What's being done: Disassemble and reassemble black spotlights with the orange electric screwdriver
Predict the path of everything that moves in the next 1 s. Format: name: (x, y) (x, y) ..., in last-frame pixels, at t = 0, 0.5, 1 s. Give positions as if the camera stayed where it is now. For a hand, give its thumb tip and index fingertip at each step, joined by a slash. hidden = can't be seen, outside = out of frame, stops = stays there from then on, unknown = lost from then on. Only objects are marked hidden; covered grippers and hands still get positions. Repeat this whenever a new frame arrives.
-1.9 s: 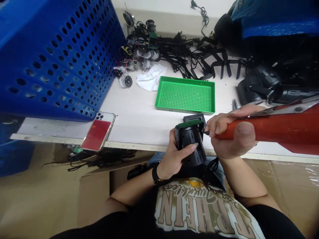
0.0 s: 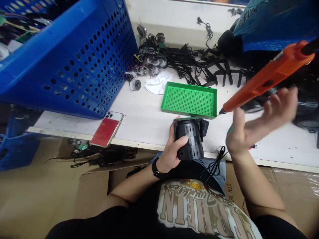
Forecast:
black spotlight: (189, 139) (196, 146) (193, 139)
left hand: (188, 136)/(181, 118) (199, 145)/(192, 123) unknown
right hand: (228, 113)/(260, 91) (200, 150)/(207, 140) (199, 165)/(215, 136)

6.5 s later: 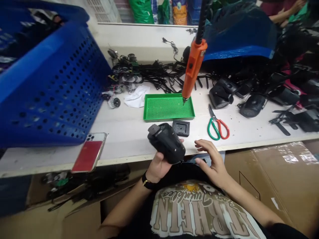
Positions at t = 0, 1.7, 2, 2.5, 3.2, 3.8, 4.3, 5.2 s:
black spotlight: (167, 143) (156, 128) (157, 131) (159, 135) (165, 145) (176, 136) (164, 130) (172, 141)
left hand: (160, 153)/(176, 139) (185, 122)/(184, 116) (204, 132)/(212, 135) unknown
right hand: (197, 158)/(195, 143) (177, 165)/(174, 160) (178, 170)/(177, 169) (187, 176)/(182, 168) (192, 175)/(184, 166) (193, 103)/(208, 81) (180, 114)/(185, 83) (196, 83)/(196, 69)

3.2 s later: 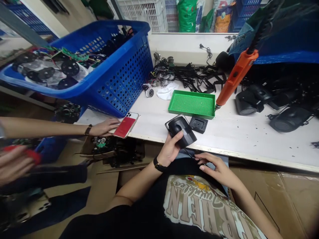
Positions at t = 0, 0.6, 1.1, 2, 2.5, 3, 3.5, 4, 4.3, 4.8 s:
orange electric screwdriver: (236, 78) (236, 78) (236, 78) (235, 70) (236, 84) (236, 100) (232, 113) (230, 112) (231, 114) (233, 109)
black spotlight: (182, 131) (193, 126) (184, 119) (188, 130) (185, 134) (186, 136) stops
left hand: (183, 131)/(182, 125) (191, 122)/(191, 117) (180, 114)/(194, 120) (189, 129)/(191, 122) (186, 136)/(188, 128) (185, 134)/(191, 129) (189, 134)/(187, 128) stops
right hand: (200, 165)/(194, 156) (216, 99)/(236, 80) (202, 105)/(212, 79) (223, 78)/(225, 67) unknown

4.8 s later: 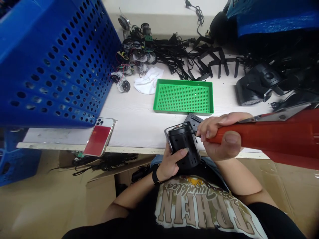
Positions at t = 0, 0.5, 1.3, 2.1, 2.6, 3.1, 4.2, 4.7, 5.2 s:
orange electric screwdriver: (267, 134) (272, 134) (258, 137) (210, 150) (230, 148) (221, 187) (248, 165) (273, 167) hidden
black spotlight: (183, 146) (183, 145) (184, 145) (186, 146) (189, 147) (187, 140) (188, 135) (183, 139) (184, 137)
left hand: (187, 149)/(180, 130) (183, 148)/(184, 131) (182, 144)/(185, 130) (190, 146)/(188, 133) (183, 138)/(187, 132) (188, 138)/(186, 128) (187, 150)/(180, 119) (185, 146)/(178, 122) (191, 144)/(174, 119)
right hand: (225, 136)/(224, 125) (249, 134)/(247, 106) (266, 133)/(253, 121) (228, 150)/(217, 124) (261, 153)/(246, 113) (260, 207)/(240, 161) (298, 180)/(270, 132) (278, 177)/(269, 140) (253, 171)/(253, 147)

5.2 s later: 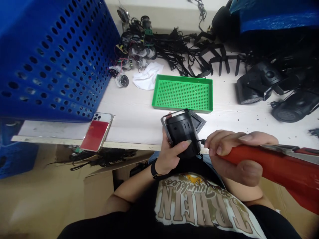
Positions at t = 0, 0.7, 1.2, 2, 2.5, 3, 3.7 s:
orange electric screwdriver: hidden hidden hidden hidden hidden (275, 66) (236, 37)
black spotlight: (182, 134) (181, 134) (179, 136) (177, 135) (178, 135) (184, 143) (190, 176)
left hand: (189, 141)/(173, 116) (185, 140)/(177, 119) (182, 145)/(182, 126) (178, 142)/(181, 125) (167, 140)/(188, 128) (176, 151)/(195, 131) (174, 177)/(193, 150)
right hand: (249, 166)/(251, 143) (259, 153)/(257, 126) unknown

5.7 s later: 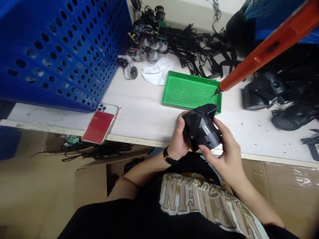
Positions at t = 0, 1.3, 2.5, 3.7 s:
black spotlight: (201, 129) (192, 132) (202, 144) (191, 137)
left hand: (180, 115)/(193, 111) (177, 112)/(191, 106) (191, 133)/(207, 117) (180, 114)/(190, 112)
right hand: (200, 145)/(213, 119) (234, 139)/(263, 127) (213, 150)/(210, 147) (200, 133)/(193, 132)

